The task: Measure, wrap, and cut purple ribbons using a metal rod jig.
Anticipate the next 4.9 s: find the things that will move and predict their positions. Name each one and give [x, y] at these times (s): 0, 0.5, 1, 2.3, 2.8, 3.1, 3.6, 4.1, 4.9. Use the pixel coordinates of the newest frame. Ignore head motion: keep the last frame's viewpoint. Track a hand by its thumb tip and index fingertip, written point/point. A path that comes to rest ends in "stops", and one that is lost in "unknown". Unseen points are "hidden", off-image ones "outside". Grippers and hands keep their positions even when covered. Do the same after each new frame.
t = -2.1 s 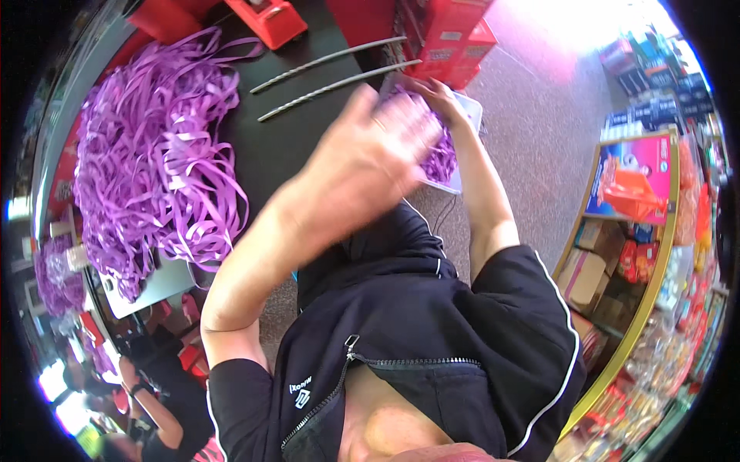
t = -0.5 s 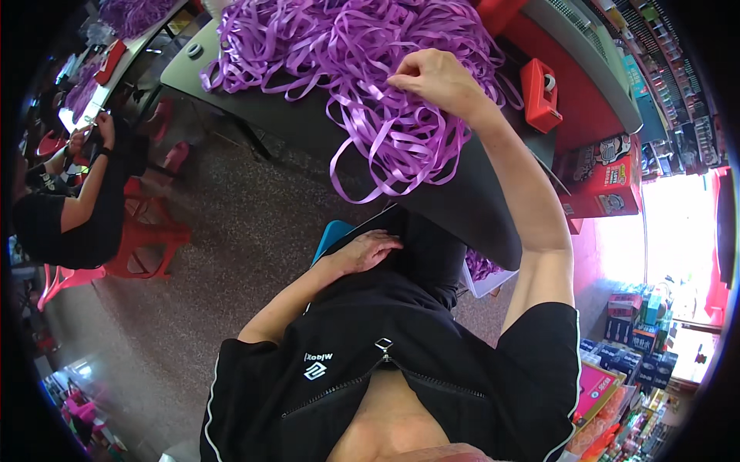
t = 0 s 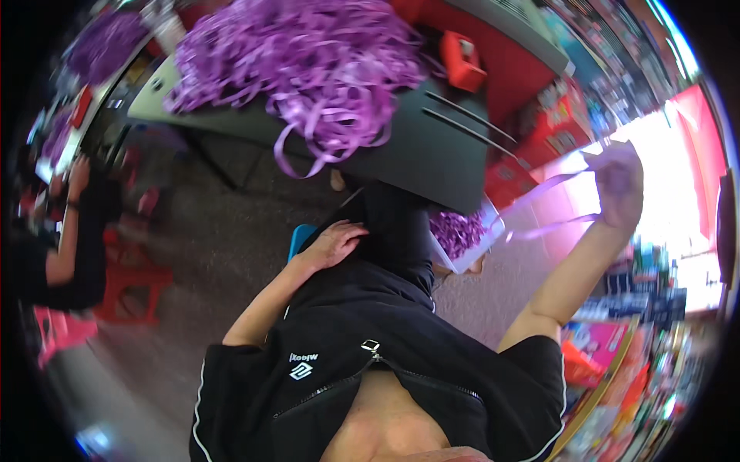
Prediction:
purple ribbon strip: [567, 180] [548, 206] [522, 169] [480, 148] [473, 154] [473, 152] [465, 155] [457, 155] [457, 162]
left hand: [358, 245]/[368, 235] [522, 202]/[532, 184] [535, 146]/[539, 146] [493, 130]/[490, 124] [495, 131]/[492, 124] [496, 129]/[493, 123] [498, 129]/[495, 125] [495, 127]/[491, 122] [494, 126]/[489, 122]
right hand: [610, 154]/[601, 152] [556, 202]/[553, 197] [536, 167]/[534, 160] [492, 138]/[491, 131] [459, 172]/[460, 168] [452, 184]/[452, 181] [438, 189]/[438, 184] [443, 187]/[441, 187] [429, 195]/[433, 195]

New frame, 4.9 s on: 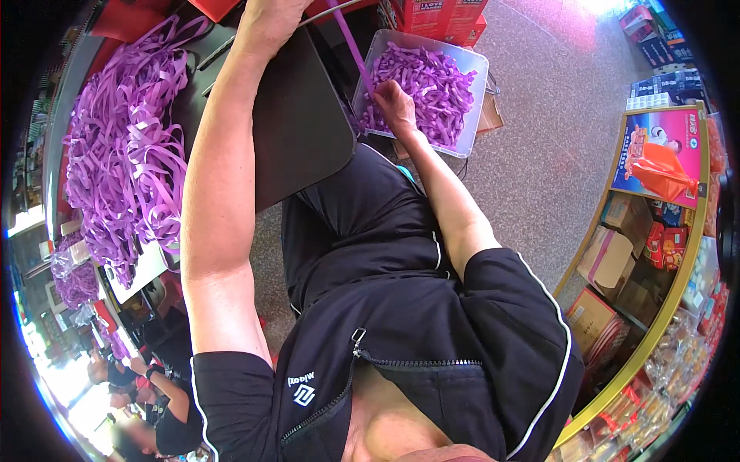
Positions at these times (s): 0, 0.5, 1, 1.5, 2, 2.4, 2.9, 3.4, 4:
purple ribbon strip: [353, 49] [356, 51] [371, 76] [389, 72] outside outside [368, 15] [368, 49] outside
left hand: outside outside outside outside outside [326, 2]/outside stops
right hand: [374, 95]/[380, 90] [380, 108]/[380, 101] [409, 178]/[408, 167] [435, 222]/[415, 199] unknown

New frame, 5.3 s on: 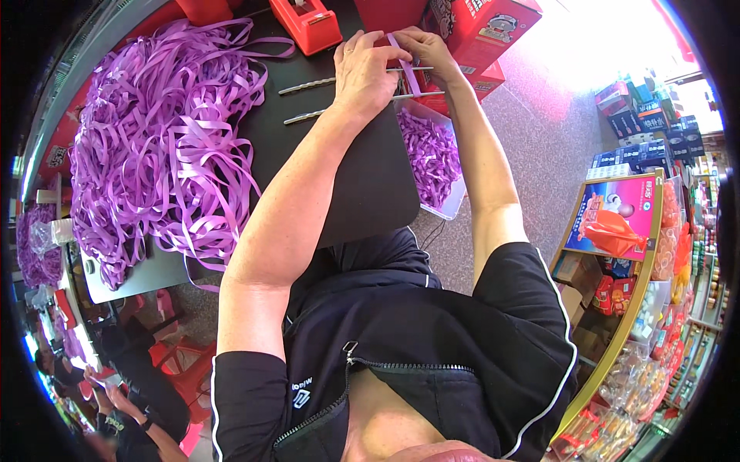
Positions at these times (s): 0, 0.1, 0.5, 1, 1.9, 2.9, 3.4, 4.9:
purple ribbon strip: [408, 69] [408, 70] [408, 66] [419, 83] [415, 91] [416, 86] [410, 90] hidden
left hand: [396, 71]/[406, 53] [396, 71]/[406, 53] [394, 70]/[400, 50] [397, 72]/[409, 61] [412, 74]/[409, 74] [376, 55]/[408, 61] [375, 52]/[413, 55] [369, 51]/[426, 47]
right hand: [399, 37]/[390, 38] [401, 38]/[392, 38] [402, 31]/[393, 30] [414, 92]/[408, 90] [438, 89]/[418, 101] outside/[324, 6] outside/[344, 8] [338, 15]/[344, 25]

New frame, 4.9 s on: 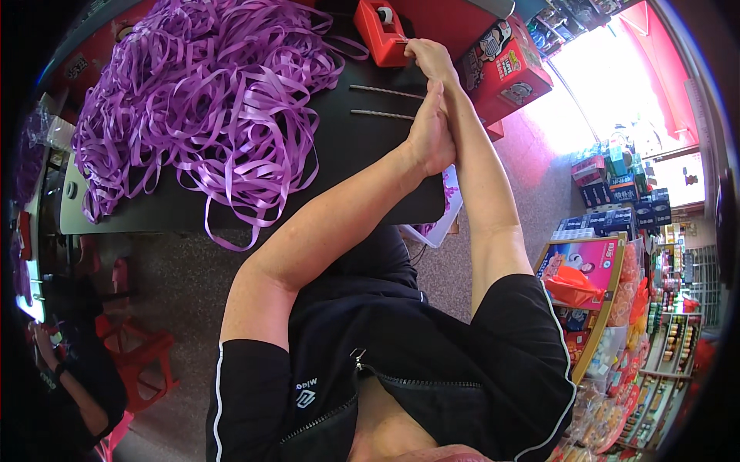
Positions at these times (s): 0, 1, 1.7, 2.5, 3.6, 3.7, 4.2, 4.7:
purple ribbon strip: hidden [452, 130] [455, 132] [451, 120] [449, 118] [448, 117] [447, 112] [448, 119]
left hand: [435, 81]/[470, 92] [456, 108]/[456, 108] [461, 113]/[458, 114] [448, 114]/[444, 98] [443, 105]/[445, 97] stops
right hand: [405, 44]/[403, 54] [471, 108]/[459, 106] [479, 104]/[469, 102] [459, 105]/[453, 109] [450, 109]/[447, 114] [449, 110]/[447, 114] [441, 116]/[448, 111] [468, 115]/[459, 115]

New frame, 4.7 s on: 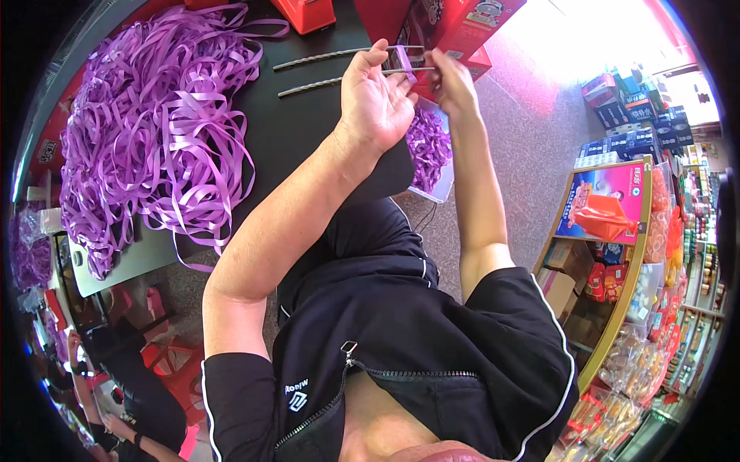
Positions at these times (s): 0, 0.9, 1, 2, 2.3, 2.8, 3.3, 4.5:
right hand: [434, 52]/[424, 55] [426, 50]/[404, 64] [430, 48]/[407, 64] [413, 63]/[405, 65] [397, 68]/[384, 68] [417, 60]/[409, 59] [396, 53]/[391, 51] [405, 47]/[407, 65]

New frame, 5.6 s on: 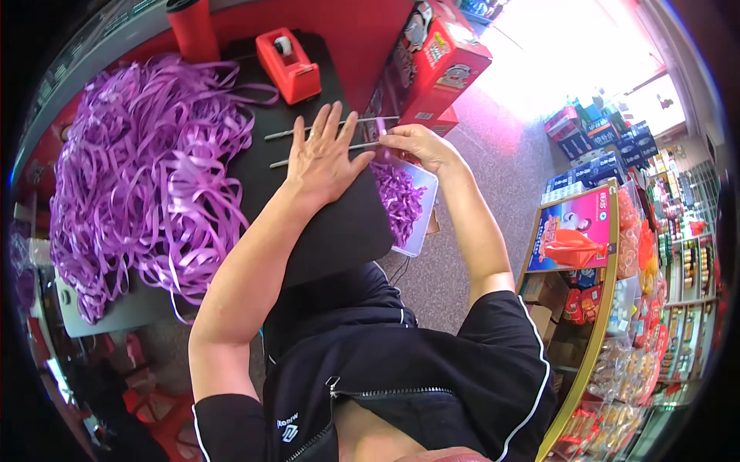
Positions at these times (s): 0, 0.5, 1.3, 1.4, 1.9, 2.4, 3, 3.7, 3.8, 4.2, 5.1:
purple ribbon strip: [382, 131] [392, 134] [393, 135] [394, 136] [398, 132] [402, 137] [412, 132] hidden hidden hidden hidden
right hand: [383, 137]/[382, 147] [393, 138]/[394, 145] [390, 106]/[384, 114] [399, 105]/[394, 115] [400, 138]/[397, 144] [394, 115]/[388, 114] [415, 134]/[412, 144] [436, 119]/[433, 113] [423, 98]/[416, 91] [186, 221]/[169, 215] outside

